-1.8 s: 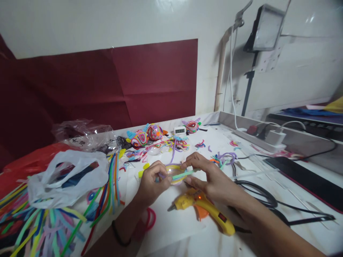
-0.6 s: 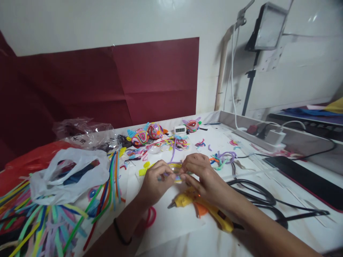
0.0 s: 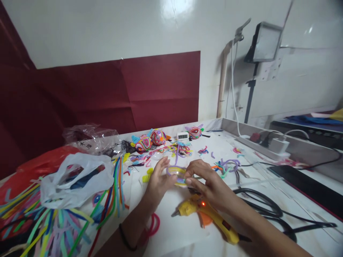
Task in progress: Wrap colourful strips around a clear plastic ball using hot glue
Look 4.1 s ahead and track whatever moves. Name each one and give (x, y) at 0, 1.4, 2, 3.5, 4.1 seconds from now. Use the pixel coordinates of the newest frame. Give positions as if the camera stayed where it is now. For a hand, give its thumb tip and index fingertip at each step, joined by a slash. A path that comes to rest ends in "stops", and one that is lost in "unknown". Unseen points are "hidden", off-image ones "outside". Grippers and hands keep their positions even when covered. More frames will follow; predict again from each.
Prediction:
clear ball half wrapped with coloured pipe cleaners: (176, 176) (138, 162) (143, 161) (147, 162) (148, 162)
plain clear plastic ball half: (158, 157) hidden (176, 131) (164, 148) (162, 156)
left hand: (175, 175)/(169, 159) (136, 157)/(135, 157) (149, 161)/(138, 154) (154, 163)/(144, 154) (156, 164)/(144, 154)
right hand: (185, 178)/(186, 183) (161, 156)/(161, 153) (178, 129)/(184, 132) (165, 147)/(162, 143) (158, 164)/(157, 165)

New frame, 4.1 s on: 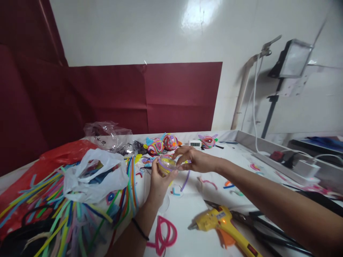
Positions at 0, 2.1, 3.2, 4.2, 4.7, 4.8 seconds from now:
clear ball half wrapped with coloured pipe cleaners: (167, 166) hidden (178, 172) stops
plain clear plastic ball half: (181, 161) (184, 161) (188, 165) stops
right hand: (179, 170)/(177, 170) (176, 175)/(174, 153) (189, 179)/(178, 157) (190, 179)/(179, 158) stops

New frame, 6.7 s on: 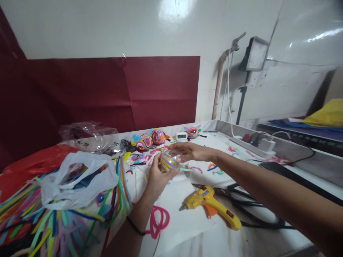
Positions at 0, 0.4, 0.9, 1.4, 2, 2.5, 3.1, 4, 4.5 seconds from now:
plain clear plastic ball half: (174, 157) (173, 158) (174, 157) (175, 157) (177, 157) (176, 159) (179, 162) stops
left hand: (179, 167)/(165, 153) (178, 168)/(167, 154) (178, 167)/(166, 150) (172, 162)/(164, 147) (173, 163)/(166, 148) unknown
right hand: (176, 162)/(167, 152) (176, 162)/(167, 151) (177, 164)/(169, 151) (177, 166)/(168, 147) (178, 167)/(170, 146) (178, 169)/(169, 148) (180, 174)/(172, 149) (181, 173)/(176, 146) (179, 175)/(174, 144)

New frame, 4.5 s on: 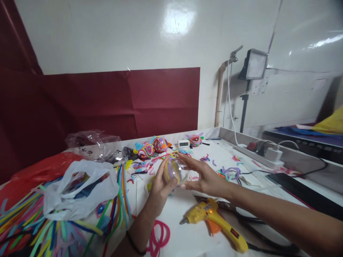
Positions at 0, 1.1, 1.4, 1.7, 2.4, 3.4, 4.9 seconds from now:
clear ball half wrapped with coloured pipe cleaners: (171, 171) (166, 170) (169, 170) (170, 174) (170, 172) (184, 176) (176, 174)
plain clear plastic ball half: (181, 173) (167, 166) (171, 165) (172, 169) (171, 171) (185, 185) (182, 181)
left hand: (177, 176)/(170, 156) (157, 164)/(164, 160) (163, 164)/(166, 162) (165, 166)/(167, 163) (156, 164)/(169, 163) (186, 203)/(178, 166) (193, 192)/(175, 161)
right hand: (180, 187)/(175, 154) (201, 188)/(194, 177) (183, 172)/(180, 158) (172, 171)/(171, 156) (185, 178)/(179, 162) (190, 201)/(184, 173) (190, 180)/(188, 175)

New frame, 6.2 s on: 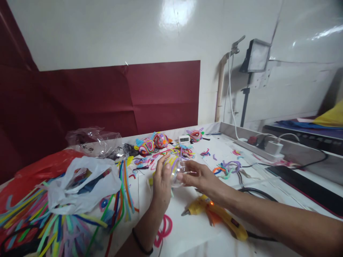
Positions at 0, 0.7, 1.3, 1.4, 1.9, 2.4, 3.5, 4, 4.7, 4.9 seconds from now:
clear ball half wrapped with coloured pipe cleaners: (171, 168) (172, 169) (175, 165) (177, 165) (182, 167) (184, 169) (183, 171) (185, 170) (180, 167) (180, 167)
plain clear plastic ball half: (179, 173) (179, 174) (185, 168) (186, 168) (192, 170) (194, 172) (193, 175) (194, 175) (186, 175) (185, 176)
left hand: (167, 162)/(170, 156) (166, 164)/(171, 160) (179, 170)/(176, 155) (179, 172)/(177, 155) (184, 176)/(180, 156) (185, 179)/(181, 156) (193, 179)/(182, 158) (195, 182)/(181, 160) (190, 180)/(174, 158) (190, 182)/(177, 158)
right hand: (176, 175)/(177, 166) (174, 175)/(178, 167) (185, 174)/(180, 164) (186, 173)/(180, 163) (193, 164)/(188, 165) (193, 163)/(192, 171) (192, 184)/(197, 159) (193, 182)/(198, 160) (197, 186)/(194, 160) (195, 167)/(194, 156)

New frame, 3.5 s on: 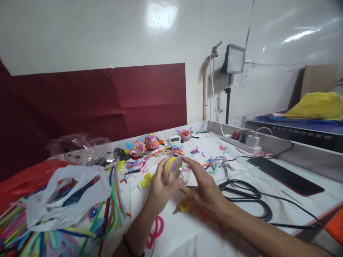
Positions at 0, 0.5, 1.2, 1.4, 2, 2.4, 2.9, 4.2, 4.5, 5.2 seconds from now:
clear ball half wrapped with coloured pipe cleaners: (171, 171) (173, 170) (168, 168) (169, 168) (172, 167) (171, 166) (172, 167) (159, 164) (161, 165) (164, 166)
plain clear plastic ball half: (181, 173) (181, 174) (174, 175) (174, 175) (175, 178) (178, 175) (179, 175) (168, 171) (168, 170) (172, 173)
yellow hot glue gun: (188, 204) (188, 204) (188, 204) (188, 204) (188, 204) (188, 204) (188, 204) (201, 175) (211, 157) (209, 166)
left hand: (180, 178)/(170, 159) (182, 180)/(170, 160) (178, 179)/(163, 159) (178, 181)/(165, 159) (179, 181)/(171, 162) (173, 174)/(166, 157) (174, 172)/(168, 157) (161, 166)/(156, 158) (162, 166)/(157, 157) (167, 170)/(161, 159)
right hand: (180, 183)/(182, 158) (181, 181)/(183, 159) (184, 184)/(180, 159) (181, 166)/(181, 156) (180, 169)/(182, 158) (179, 169)/(182, 160) (179, 174)/(183, 161) (211, 187)/(214, 191) (215, 171)/(215, 175) (204, 179)/(203, 172)

